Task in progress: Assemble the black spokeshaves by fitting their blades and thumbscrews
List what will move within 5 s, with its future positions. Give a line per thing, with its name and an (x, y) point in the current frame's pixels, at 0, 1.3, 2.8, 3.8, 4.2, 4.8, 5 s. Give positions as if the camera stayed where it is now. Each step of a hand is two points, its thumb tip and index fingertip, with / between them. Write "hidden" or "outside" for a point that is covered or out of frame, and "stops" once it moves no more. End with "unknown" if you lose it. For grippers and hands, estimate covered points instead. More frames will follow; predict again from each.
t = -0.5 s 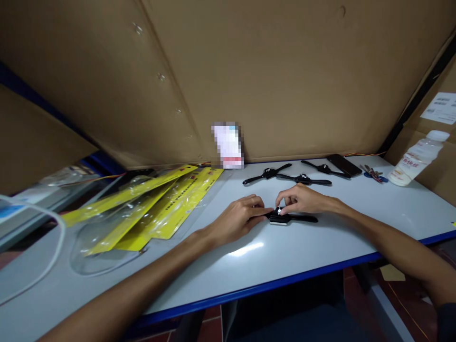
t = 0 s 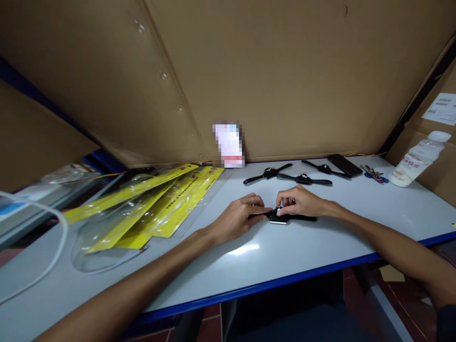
black spokeshave: (279, 216) (275, 217) (269, 208) (295, 224) (293, 227) (277, 221) (271, 220)
black spokeshave: (304, 180) (304, 180) (306, 178) (309, 179) (310, 179) (314, 189) (311, 189)
left hand: (265, 214)/(275, 212) (262, 212)/(273, 210) (267, 213)/(276, 209) (299, 233)/(306, 217) (298, 237)/(305, 229) (286, 222)/(281, 216) (279, 218)/(270, 215)
right hand: (278, 215)/(280, 211) (306, 165)/(308, 169) (307, 181)/(303, 179) unknown

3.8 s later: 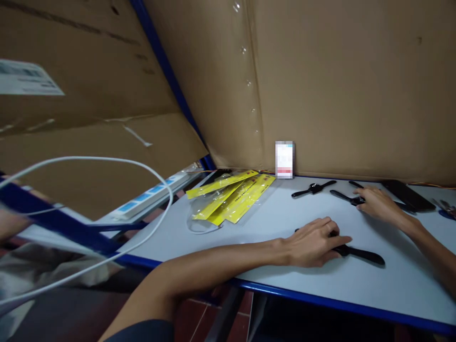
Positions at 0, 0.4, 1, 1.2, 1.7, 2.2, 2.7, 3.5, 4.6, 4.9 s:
black spokeshave: (336, 247) (334, 249) (317, 238) (311, 235) (294, 208) (280, 220) (289, 218) (288, 220) (300, 216) (306, 221)
black spokeshave: (356, 202) (358, 203) (363, 214) (359, 213) (364, 216) (371, 224) (373, 226) (387, 232) stops
black spokeshave: (315, 188) (315, 188) (315, 188) (315, 188) (315, 188) (315, 188) (315, 187) (312, 188) (338, 186) (338, 185)
left hand: (340, 257)/(349, 242) (338, 262)/(347, 255) (326, 242)/(321, 234) (320, 235)/(310, 229) (303, 208)/(294, 207) (289, 217)/(284, 217) (287, 190)/(296, 185) (290, 208)/(290, 205) (292, 218)/(298, 215) (299, 225)/(304, 221)

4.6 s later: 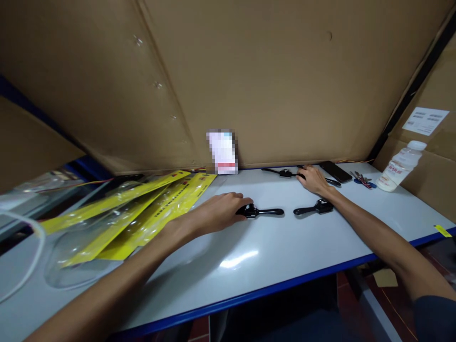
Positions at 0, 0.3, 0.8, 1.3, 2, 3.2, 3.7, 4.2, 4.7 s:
black spokeshave: (250, 211) (257, 215) (266, 216) (252, 192) stops
black spokeshave: (323, 206) (323, 206) (320, 209) (297, 234) (260, 224) (267, 225) (269, 221) (263, 220) (267, 218)
black spokeshave: (318, 175) (317, 176) (316, 174) (316, 174) (320, 174) hidden (318, 184) stops
left hand: (242, 215)/(249, 210) (250, 221)/(256, 215) (262, 223)/(267, 213) (249, 196)/(253, 189) (249, 189)/(253, 185) (257, 232)/(253, 228) (275, 231)/(264, 223) (273, 227)/(266, 221) (271, 227)/(268, 217)
right hand: (298, 176)/(298, 175) (300, 173)/(299, 173) (319, 216)/(311, 200) (294, 240)/(285, 224) (303, 175)/(308, 178) unknown

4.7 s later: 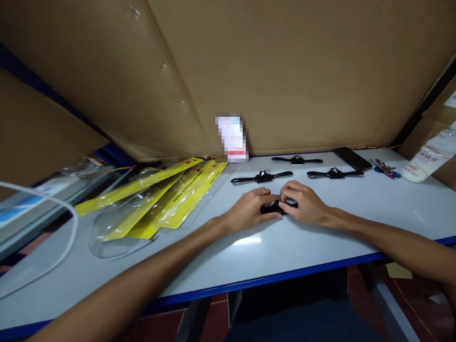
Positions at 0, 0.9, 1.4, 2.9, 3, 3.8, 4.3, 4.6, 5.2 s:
left hand: (282, 215)/(279, 205) (280, 214)/(280, 203) (279, 207)/(280, 200) (279, 210)/(275, 211) (278, 209)/(274, 213) (279, 211)/(274, 213) (278, 202)/(277, 200) (279, 205)/(275, 208) (280, 204)/(277, 205)
right hand: (280, 203)/(283, 205) (290, 201)/(281, 210) (285, 198)/(282, 200) (287, 201)/(277, 195) (284, 202)/(281, 200) (288, 197)/(282, 202) (293, 195)/(288, 199) (286, 201)/(289, 205) (289, 201)/(284, 205)

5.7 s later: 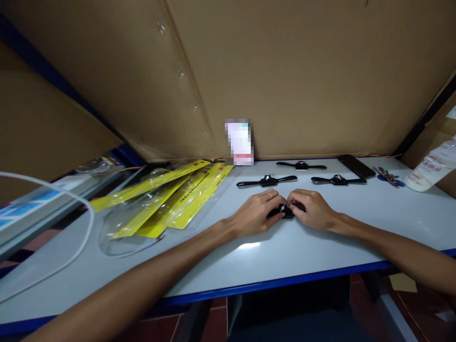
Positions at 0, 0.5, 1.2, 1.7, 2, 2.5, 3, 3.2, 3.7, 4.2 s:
left hand: (283, 211)/(286, 208) (281, 209)/(279, 210) (275, 202)/(275, 205) (279, 203)/(268, 211) (280, 208)/(272, 209) (280, 206)/(272, 210) (278, 210)/(276, 207) (277, 206)/(273, 206) (277, 202)/(270, 208) (284, 204)/(276, 205)
right hand: (295, 206)/(291, 210) (293, 209)/(293, 212) (286, 216)/(289, 215) stops

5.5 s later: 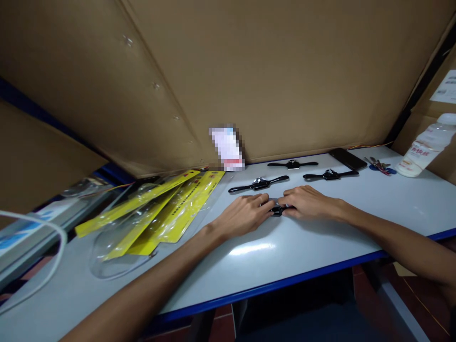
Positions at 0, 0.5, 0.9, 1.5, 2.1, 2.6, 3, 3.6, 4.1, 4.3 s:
black spokeshave: (276, 209) (276, 209) (279, 207) (278, 206) (279, 206) (277, 208) (277, 208) (313, 211) (336, 193) (335, 192)
steel spokeshave blade: hidden hidden hidden (279, 201) (286, 189) stops
left hand: (271, 212)/(270, 210) (273, 206)/(264, 209) (273, 211)/(267, 211) (273, 208)/(269, 207) (274, 207)/(268, 210) (270, 203)/(265, 207) (266, 205)/(262, 208) (261, 200)/(265, 204) (259, 196)/(267, 191) (260, 194)/(265, 189)
right hand: (288, 209)/(285, 214) (286, 210)/(285, 213) (287, 208)/(283, 211) (284, 207)/(286, 206) (289, 183)/(292, 187) (277, 203)/(280, 203) (286, 188)/(289, 193) (332, 210)/(331, 212) (354, 193)/(352, 197) (354, 193)/(352, 196)

